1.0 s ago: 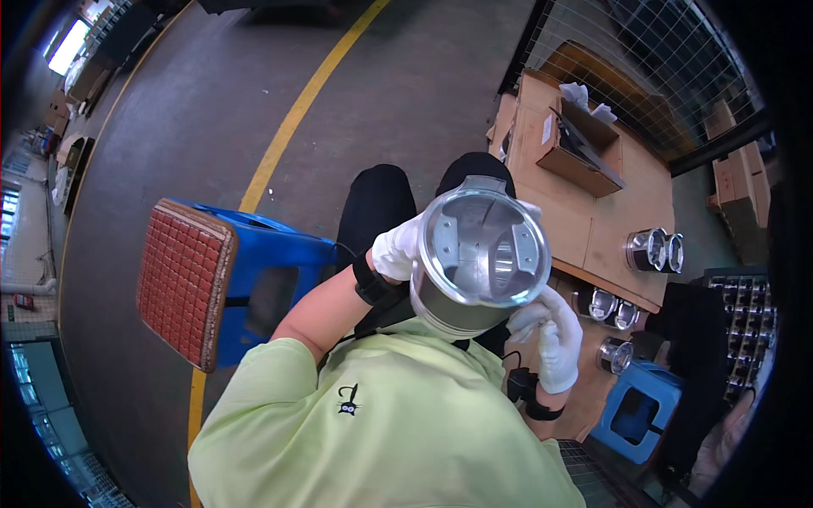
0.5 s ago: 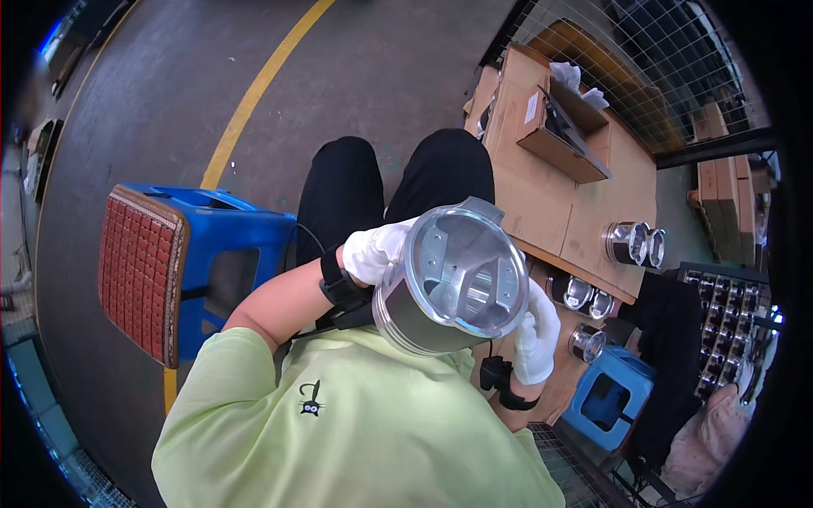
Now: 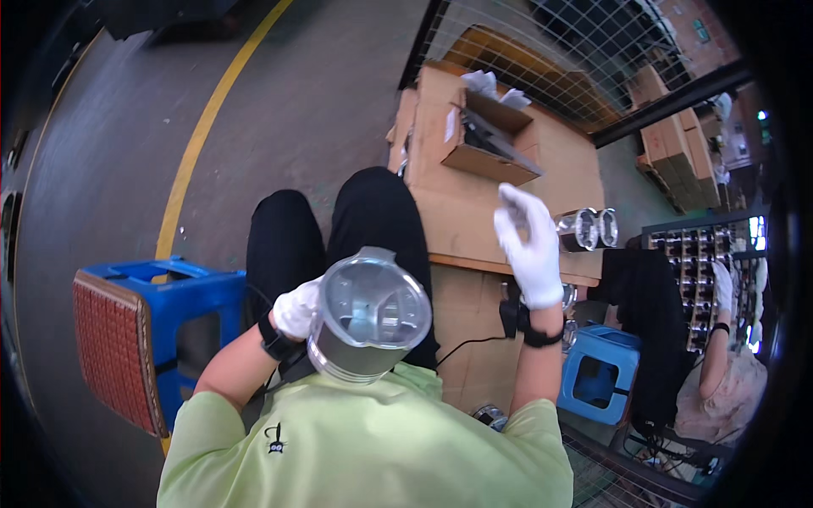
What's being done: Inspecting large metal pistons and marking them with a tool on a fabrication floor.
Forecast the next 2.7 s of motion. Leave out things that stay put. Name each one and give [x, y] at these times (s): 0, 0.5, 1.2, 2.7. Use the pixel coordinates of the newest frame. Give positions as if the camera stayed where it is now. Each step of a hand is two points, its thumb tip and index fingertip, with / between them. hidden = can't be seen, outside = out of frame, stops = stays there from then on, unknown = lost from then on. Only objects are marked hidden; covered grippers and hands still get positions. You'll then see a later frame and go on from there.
large metal piston: [368, 316] [365, 309] [303, 250] [265, 246]
black pen-shaped marking tool: hidden [485, 130] [414, 321] [443, 336]
left hand: [336, 275]/[382, 273] [314, 276]/[364, 255] [300, 192]/[349, 181] [256, 196]/[308, 179]
right hand: [500, 220]/[510, 192] [484, 132]/[489, 125] [387, 338]/[394, 332] [460, 348]/[451, 339]

